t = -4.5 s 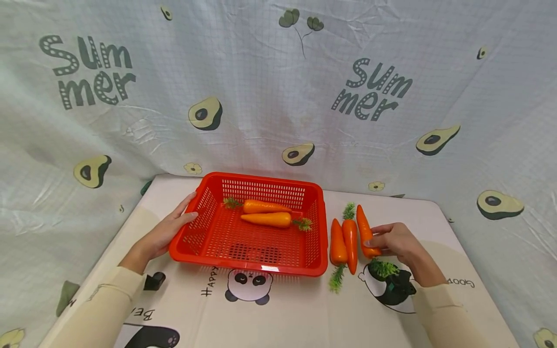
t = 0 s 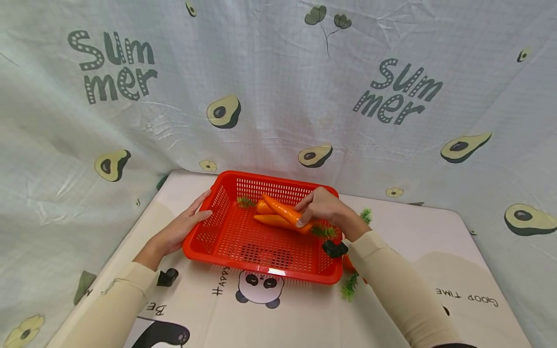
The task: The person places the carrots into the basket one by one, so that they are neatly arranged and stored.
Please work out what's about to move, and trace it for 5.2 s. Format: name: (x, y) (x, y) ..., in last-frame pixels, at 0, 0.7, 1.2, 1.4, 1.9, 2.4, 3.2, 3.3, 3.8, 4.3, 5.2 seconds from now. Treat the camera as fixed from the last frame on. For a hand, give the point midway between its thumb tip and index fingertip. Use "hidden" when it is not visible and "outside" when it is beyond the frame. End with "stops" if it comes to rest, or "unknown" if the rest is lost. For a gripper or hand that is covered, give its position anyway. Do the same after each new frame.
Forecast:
orange toy carrot with green top: (286, 214) (282, 220) (281, 223) (280, 225) (281, 226) (280, 229) (280, 231) (279, 232) stops
orange toy carrot with green top: (368, 238) (368, 238) (368, 238) (368, 238) (368, 238) (368, 238) (368, 238) (368, 238) (368, 238) (368, 238) (368, 251)
right hand: (291, 217) (290, 220) (289, 223) (288, 225) (288, 227) (287, 228) (284, 229) (285, 229) (300, 214) (344, 208) (363, 244)

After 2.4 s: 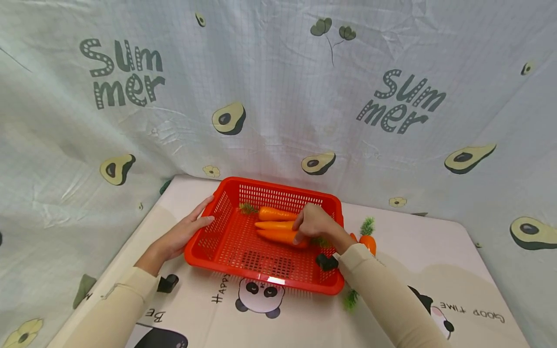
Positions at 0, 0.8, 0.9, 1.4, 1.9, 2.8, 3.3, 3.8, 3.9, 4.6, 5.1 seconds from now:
orange toy carrot with green top: (369, 246) (369, 246) (369, 246) (369, 246) (369, 246) (373, 262) (374, 261) (377, 256) (377, 255) (375, 246) (367, 238)
right hand: (288, 235) (286, 236) (287, 236) (302, 222) (346, 217) (366, 254) (366, 255) (370, 250) (371, 248) (369, 238) (362, 232)

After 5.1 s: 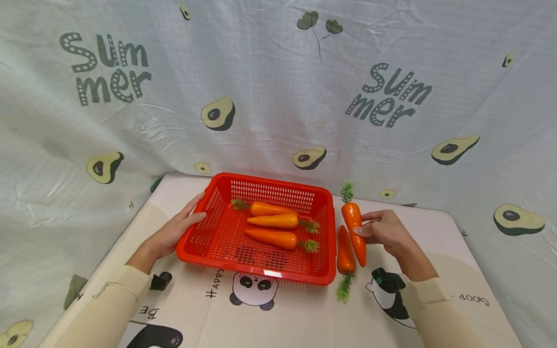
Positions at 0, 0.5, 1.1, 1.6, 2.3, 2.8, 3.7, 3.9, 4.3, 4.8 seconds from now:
orange toy carrot with green top: (355, 230) (348, 226) (329, 223) (317, 220) (296, 217) (284, 217) (274, 225) (273, 227) (272, 228) (272, 232)
right hand: (352, 225) (344, 221) (325, 217) (313, 214) (291, 213) (280, 213) (269, 222) (267, 224) (266, 226) (264, 229)

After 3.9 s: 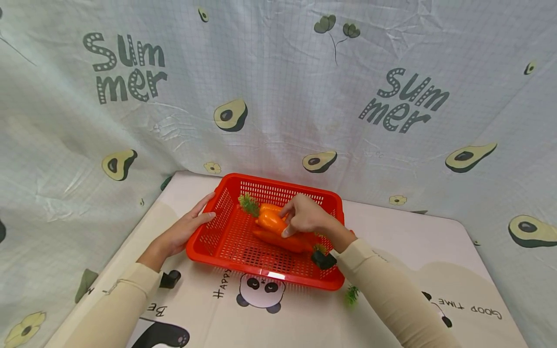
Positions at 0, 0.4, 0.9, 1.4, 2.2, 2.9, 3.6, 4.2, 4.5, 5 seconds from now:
orange toy carrot with green top: (282, 230) (281, 231) (280, 234) (277, 237) (276, 243) stops
orange toy carrot with green top: (352, 234) (352, 234) (352, 234) (352, 234) (352, 234) (352, 234) (352, 234) (352, 234) (352, 234) (357, 260)
right hand: (276, 226) (274, 229) (272, 231) (270, 235) (268, 242) (273, 234) (296, 219) (330, 227) (347, 235) (352, 256)

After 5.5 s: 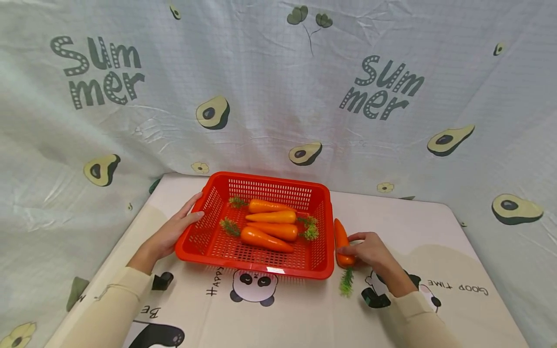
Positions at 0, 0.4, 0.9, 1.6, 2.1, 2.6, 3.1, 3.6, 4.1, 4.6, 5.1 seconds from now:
orange toy carrot with green top: (343, 246) (344, 242) (344, 236) (341, 227) (338, 224) (331, 224) (317, 221) (304, 219) (285, 219) (268, 226) (262, 235)
right hand: (339, 246) (342, 243) (345, 237) (344, 228) (342, 225) (337, 224) (327, 222) (315, 222) (300, 224) (286, 227) (276, 235)

